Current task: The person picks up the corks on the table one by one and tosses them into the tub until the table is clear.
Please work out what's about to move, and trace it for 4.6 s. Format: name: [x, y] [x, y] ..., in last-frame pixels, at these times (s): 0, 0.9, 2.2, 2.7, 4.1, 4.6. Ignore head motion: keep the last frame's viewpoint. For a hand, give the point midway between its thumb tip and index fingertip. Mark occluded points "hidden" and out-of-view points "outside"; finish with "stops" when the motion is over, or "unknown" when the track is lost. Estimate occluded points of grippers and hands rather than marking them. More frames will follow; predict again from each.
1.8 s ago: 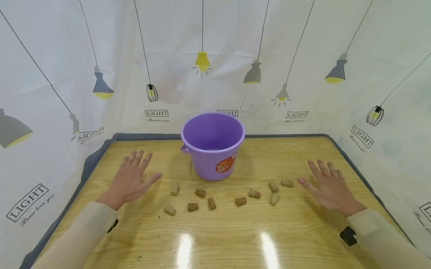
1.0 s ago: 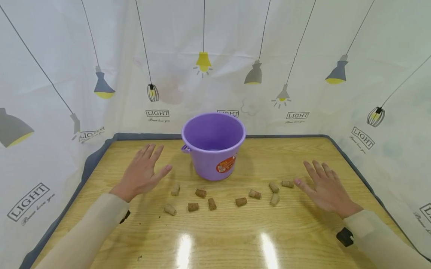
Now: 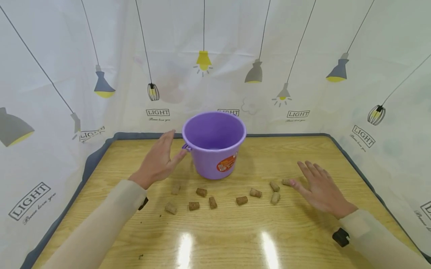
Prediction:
light tan cork: [287, 182] [287, 182] [287, 182] [287, 182] [284, 172] [277, 162]
left hand: [183, 139] [198, 130] [194, 131] stops
right hand: [292, 169] [286, 170] [284, 178] [284, 179] [281, 171] [275, 162]

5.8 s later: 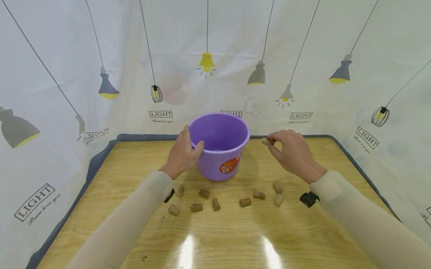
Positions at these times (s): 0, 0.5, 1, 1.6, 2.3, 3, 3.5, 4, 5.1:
light tan cork: [266, 142] [257, 135] [248, 130] [237, 132] hidden hidden hidden hidden hidden
right hand: [265, 143] [256, 136] [247, 132] [235, 134] [235, 132] [245, 132] [254, 134] [258, 139] [268, 152]

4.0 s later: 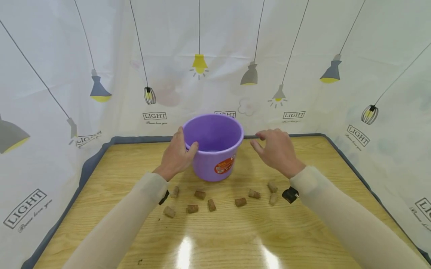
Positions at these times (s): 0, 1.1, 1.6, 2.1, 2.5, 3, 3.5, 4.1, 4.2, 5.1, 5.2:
light tan cork: [272, 187] [272, 187] [272, 187] [272, 187] [272, 187] [272, 187] [271, 187] [271, 186] [271, 185] [270, 177] [269, 176]
right hand: [252, 139] [262, 152] [264, 158] [267, 166] [269, 173] [272, 181] [272, 184] [273, 183] [273, 182] [271, 178] [271, 177]

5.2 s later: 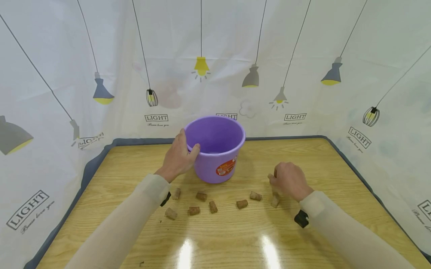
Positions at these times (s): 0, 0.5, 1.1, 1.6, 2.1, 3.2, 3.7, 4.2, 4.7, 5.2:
light tan cork: [271, 177] [268, 169] [264, 157] [260, 148] [255, 139] [240, 132] [235, 132] [231, 135] hidden hidden
right hand: [272, 178] [270, 172] [263, 158] [260, 149] [255, 141] [239, 135] [235, 136] [231, 138] [232, 137] [237, 139]

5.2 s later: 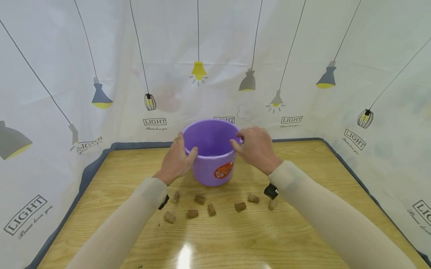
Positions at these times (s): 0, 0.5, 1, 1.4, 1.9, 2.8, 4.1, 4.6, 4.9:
right hand: [234, 141] [239, 142] [244, 145] [248, 153] [254, 162] [262, 172] [271, 197] [274, 201] [276, 201]

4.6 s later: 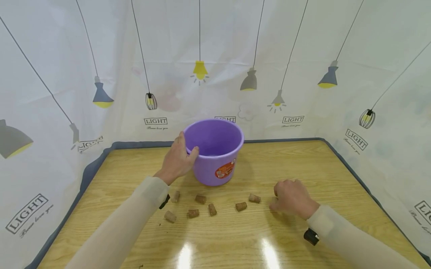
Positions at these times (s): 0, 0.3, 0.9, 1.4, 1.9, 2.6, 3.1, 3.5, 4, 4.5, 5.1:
light tan cork: [274, 203] [274, 202] [272, 196] [267, 183] [260, 169] [250, 149] [241, 140] [236, 138] [232, 138] [227, 141] hidden
right hand: [275, 201] [277, 201] [277, 194] [264, 185] [257, 172] [247, 153] [239, 144] [234, 142] [229, 142] [226, 145] [229, 140]

